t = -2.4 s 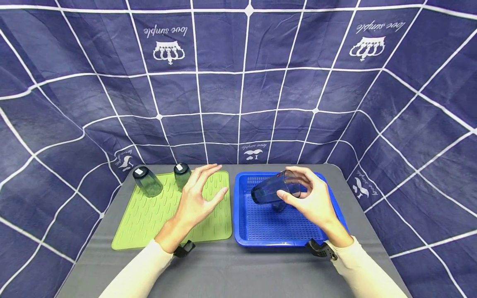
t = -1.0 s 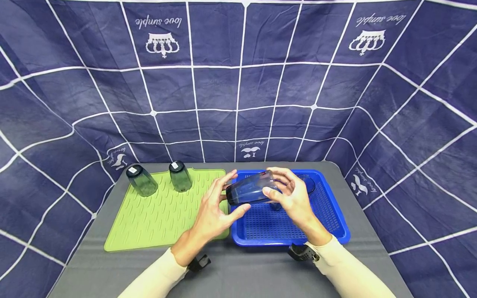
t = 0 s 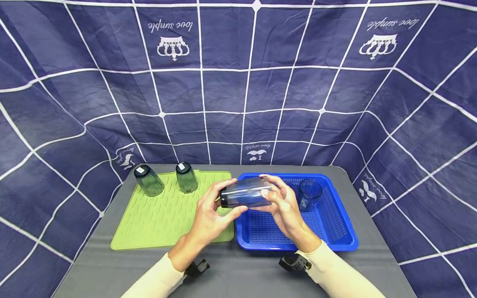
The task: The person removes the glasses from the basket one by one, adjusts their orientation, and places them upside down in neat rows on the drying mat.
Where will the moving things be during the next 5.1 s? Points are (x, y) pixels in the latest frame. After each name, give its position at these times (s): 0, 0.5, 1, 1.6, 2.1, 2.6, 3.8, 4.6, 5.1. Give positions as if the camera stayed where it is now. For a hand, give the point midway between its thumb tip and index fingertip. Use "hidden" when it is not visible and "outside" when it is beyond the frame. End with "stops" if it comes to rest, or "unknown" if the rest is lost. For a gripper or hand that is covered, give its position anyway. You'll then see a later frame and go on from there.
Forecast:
blue-tinted drinking glass: (245, 193) (244, 193) (242, 193) (237, 187) (229, 180) (219, 172) (213, 169) (215, 173) (218, 176)
left hand: (237, 197) (235, 197) (232, 196) (226, 189) (217, 179) (210, 169) (207, 161) (211, 166) (216, 168)
right hand: (260, 187) (257, 187) (255, 187) (256, 181) (263, 177) (279, 173) (287, 174) (283, 185) (283, 189)

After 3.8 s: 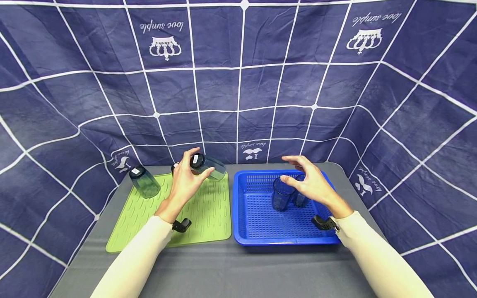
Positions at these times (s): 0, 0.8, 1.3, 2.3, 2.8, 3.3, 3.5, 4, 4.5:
blue-tinted drinking glass: (208, 166) (210, 171) (214, 175) stops
left hand: (201, 159) (206, 164) (211, 167) stops
right hand: (281, 169) (277, 181) (278, 184) (277, 189) (277, 189) (278, 189) (277, 189) (277, 188) (275, 186)

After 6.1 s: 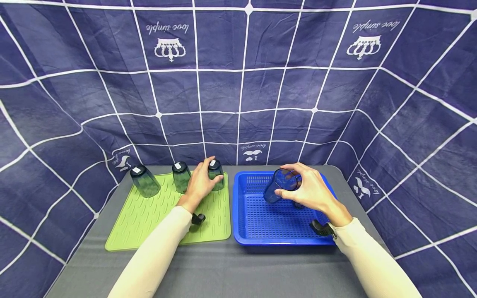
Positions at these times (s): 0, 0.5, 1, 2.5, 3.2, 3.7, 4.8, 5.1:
blue-tinted drinking glass: (280, 186) (279, 185) (276, 185) (265, 186) (255, 188) (247, 192) (241, 195) (240, 197)
left hand: (215, 167) (213, 167) (212, 166) (226, 177) (230, 187) (233, 190) (238, 199) (237, 201)
right hand: (277, 181) (276, 180) (276, 179) (272, 181) (266, 185) (261, 188) (255, 192) (254, 192)

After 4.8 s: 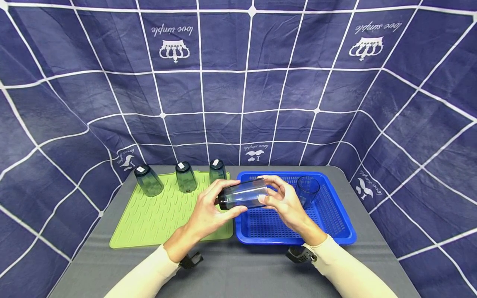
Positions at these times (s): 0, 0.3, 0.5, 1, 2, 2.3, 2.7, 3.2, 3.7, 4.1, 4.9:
blue-tinted drinking glass: (244, 195) (243, 196) (242, 195) (241, 196) (237, 196) (234, 196) (229, 195) (222, 194) (218, 192) (214, 192) (201, 192)
left hand: (240, 198) (239, 199) (238, 200) (237, 200) (232, 198) (230, 198) (224, 198) (217, 197) (214, 195) (210, 195) (192, 194)
right hand: (258, 191) (256, 191) (255, 191) (253, 192) (262, 187) (265, 185) (270, 184) (274, 182) (279, 181) (283, 180) (290, 178)

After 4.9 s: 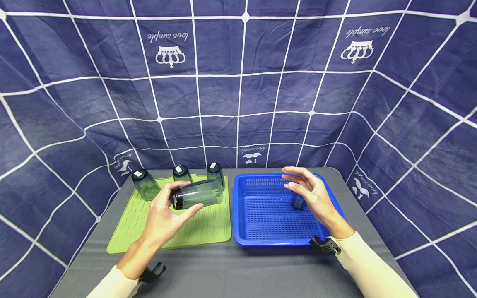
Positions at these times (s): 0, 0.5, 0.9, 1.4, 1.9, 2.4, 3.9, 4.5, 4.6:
blue-tinted drinking glass: (198, 195) (188, 194) (182, 194) (172, 197) (160, 199) (155, 199) (139, 203) stops
left hand: (189, 197) (179, 196) (173, 196) (163, 198) (150, 200) (145, 199) (132, 198) stops
right hand: (286, 179) (291, 177) (294, 176) (297, 175) (300, 171) (303, 170) (298, 182) stops

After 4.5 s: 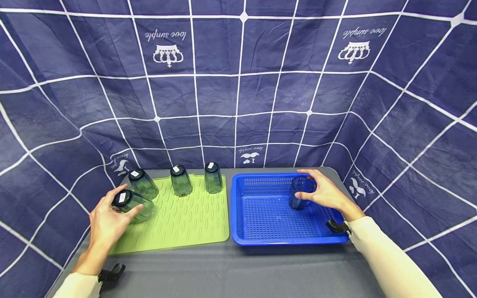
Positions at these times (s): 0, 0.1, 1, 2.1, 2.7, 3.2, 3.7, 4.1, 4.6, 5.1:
blue-tinted drinking glass: (300, 193) (300, 193) (300, 193) (302, 194) (303, 193) (302, 193) (301, 192) (301, 189) (292, 186) (286, 185)
left hand: (127, 197) (127, 197) (128, 198) (131, 197) (131, 195) (134, 191) (144, 187) (157, 187) (175, 189) (191, 190)
right hand: (296, 184) (295, 185) (294, 187) (296, 187) (298, 188) (296, 187) (296, 185) (296, 182) (291, 179) (284, 177)

